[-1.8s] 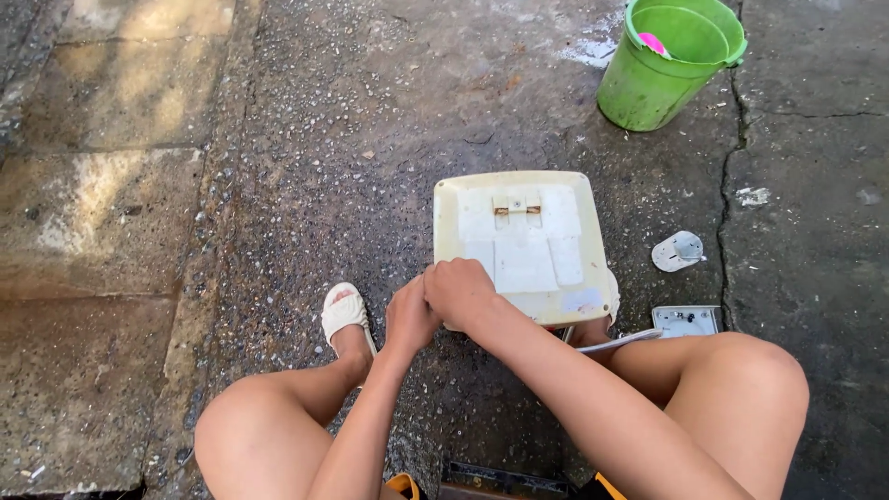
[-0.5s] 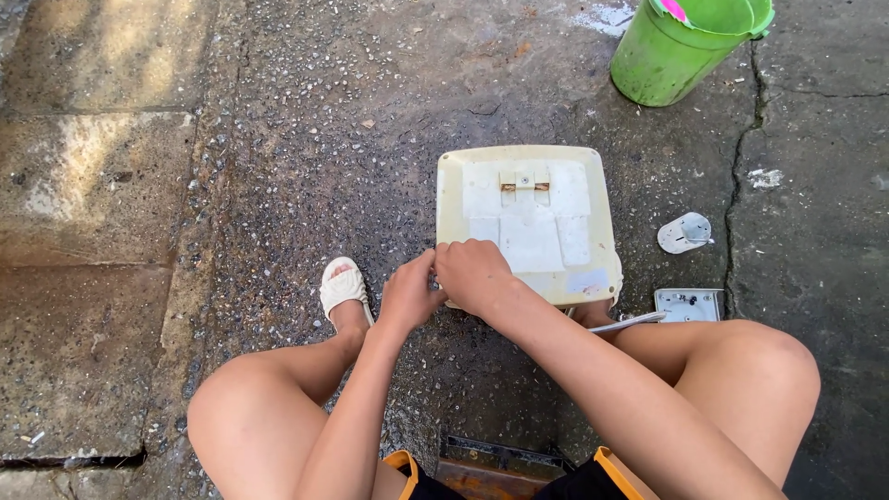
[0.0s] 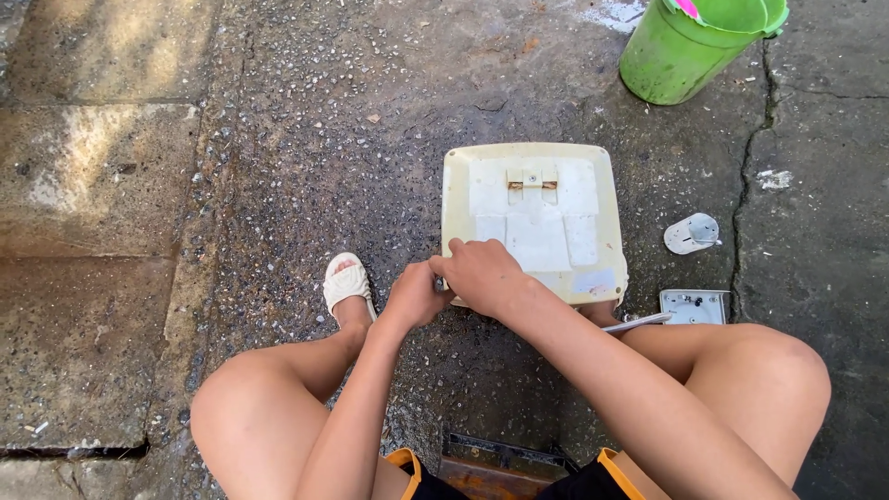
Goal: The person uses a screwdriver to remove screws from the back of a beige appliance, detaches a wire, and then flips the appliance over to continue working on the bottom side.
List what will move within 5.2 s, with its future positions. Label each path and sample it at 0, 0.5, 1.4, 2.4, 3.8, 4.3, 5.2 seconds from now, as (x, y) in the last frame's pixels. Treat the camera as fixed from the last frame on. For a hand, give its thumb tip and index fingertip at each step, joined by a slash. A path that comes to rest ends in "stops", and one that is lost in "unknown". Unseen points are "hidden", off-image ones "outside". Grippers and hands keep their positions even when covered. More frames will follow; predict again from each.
orange and blue screwdriver: (439, 283) (440, 279) (444, 277) (440, 219) (417, 203) stops
small metal screw: hidden hidden hidden (488, 268) (499, 263) (495, 269) (511, 256)
left hand: (448, 292)/(442, 286) (446, 287)/(440, 281) (448, 288)/(453, 281) (457, 238)/(460, 217) (428, 208)/(431, 195) (425, 215)/(433, 199) (433, 209)/(428, 206)
right hand: (455, 284)/(456, 264) (451, 275)/(461, 262) (464, 276)/(449, 270) (493, 279)/(484, 266) (503, 273)/(492, 257) (503, 278)/(490, 263) (514, 262)/(504, 252)

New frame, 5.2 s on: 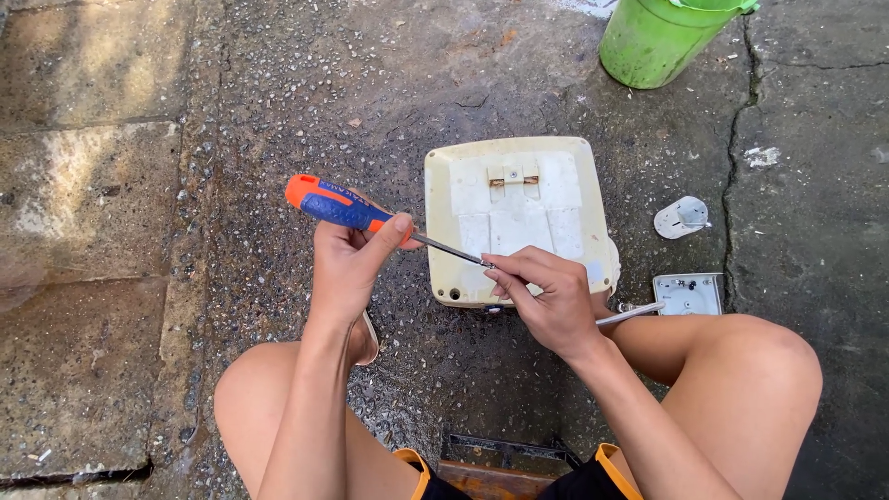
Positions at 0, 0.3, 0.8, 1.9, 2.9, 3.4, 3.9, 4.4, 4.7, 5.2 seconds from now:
orange and blue screwdriver: (383, 224) (376, 215) (379, 220) (376, 192) (477, 210) (617, 245) (596, 262) (591, 261) (578, 271) (585, 267)
left hand: (404, 224)/(400, 220) (398, 224)/(394, 207) (392, 231)/(397, 209) (382, 195)/(385, 187) (493, 225)/(494, 219) (602, 263)/(606, 258) (587, 274)/(585, 274) (586, 270)/(582, 273) (584, 280)/(579, 279) (580, 282)/(575, 283)
right hand: (494, 270)/(482, 261) (491, 273)/(480, 262) (495, 268)/(487, 256) (699, 342)/(694, 334) (741, 163)/(734, 144) (626, 245)/(621, 223) (604, 264)/(602, 245) (588, 267)/(608, 268) (588, 264)/(603, 271) (584, 274)/(586, 274)

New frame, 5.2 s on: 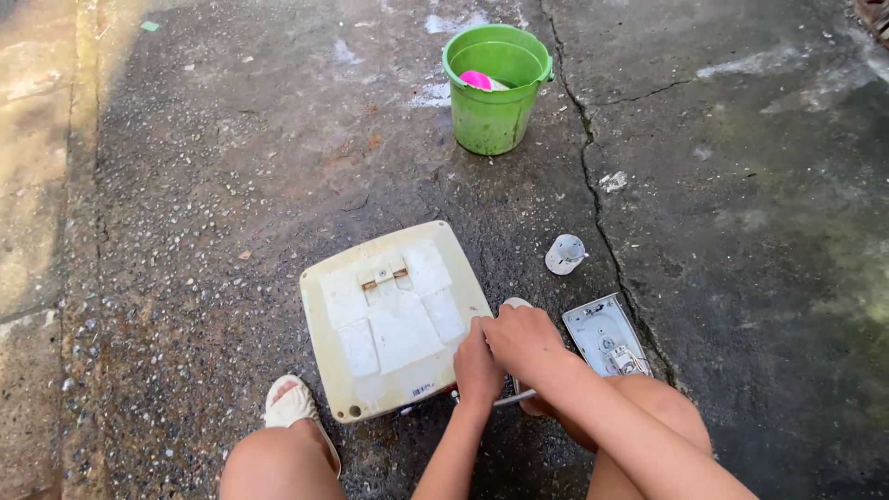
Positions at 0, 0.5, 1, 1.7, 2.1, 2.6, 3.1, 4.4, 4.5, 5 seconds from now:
orange and blue screwdriver: (495, 326) (500, 320) (496, 318) (506, 317) (507, 315) (509, 313) (512, 314) (504, 331) (501, 333) (504, 323)
left hand: (497, 340)/(491, 343) (506, 337)/(493, 340) (501, 338)/(496, 335) (503, 342)/(503, 333) (506, 340)/(501, 336) (506, 339)/(498, 339) (511, 339)/(502, 339) (512, 336)/(511, 334) (509, 334)/(508, 340) (510, 344)/(504, 346)
right hand: (496, 332)/(500, 331) (502, 333)/(519, 315) (496, 328)/(512, 310) (502, 314)/(535, 323) (507, 314)/(532, 330) (508, 315)/(534, 321) (509, 316)/(537, 324) (498, 311)/(529, 317) (493, 310)/(528, 318) (501, 318)/(523, 326)

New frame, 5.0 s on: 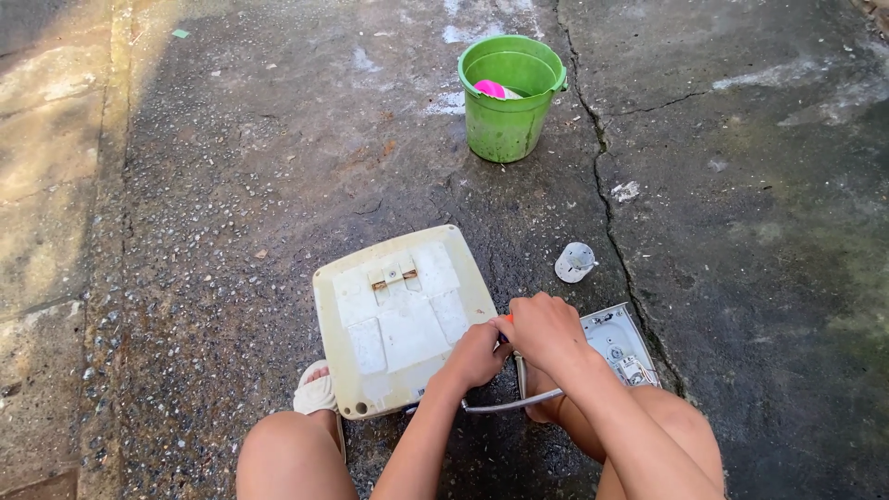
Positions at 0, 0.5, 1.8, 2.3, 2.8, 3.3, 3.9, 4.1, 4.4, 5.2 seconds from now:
left hand: (510, 347)/(505, 349) (518, 340)/(511, 345) (508, 333)/(502, 333) (506, 339)/(498, 341) (501, 346)/(507, 338) (490, 352)/(498, 338) (500, 344)/(507, 328) (510, 342)/(498, 331) (505, 342)/(508, 325) (509, 353)/(500, 341)
right hand: (502, 320)/(523, 328) (518, 323)/(525, 311) (551, 312)/(543, 302) (555, 306)/(544, 294) (506, 321)/(509, 323) (500, 332)/(513, 336) (532, 340)/(508, 324) (503, 324)/(515, 322) (507, 332)/(502, 319) (506, 347)/(510, 325)

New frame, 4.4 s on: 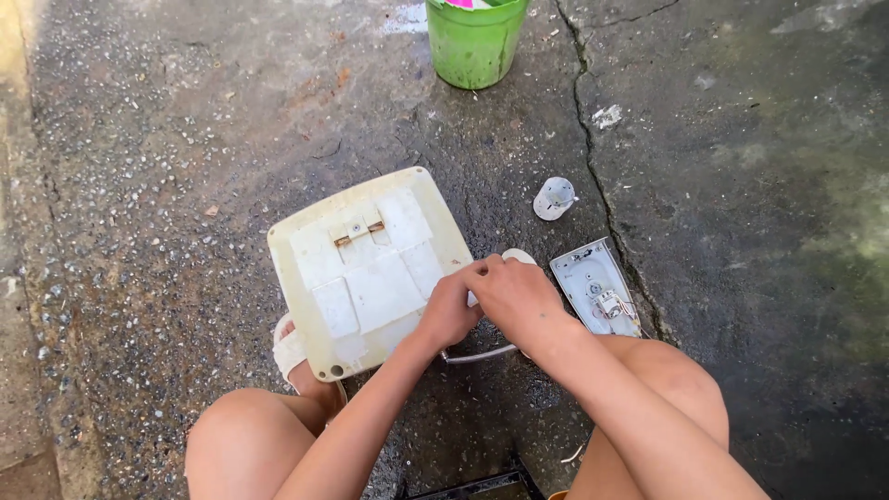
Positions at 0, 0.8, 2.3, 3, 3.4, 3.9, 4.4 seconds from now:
left hand: (490, 298)/(492, 280) (495, 307)/(485, 296) (483, 312)/(482, 294) (486, 313)/(481, 297) (488, 315)/(482, 295) (481, 310)/(474, 292) (489, 311)/(484, 296)
right hand: (492, 288)/(486, 274) (492, 306)/(495, 283) (495, 314)/(490, 285) (485, 299)/(491, 289) (483, 301)/(491, 290) (490, 301)/(495, 292) (498, 299)/(496, 290)

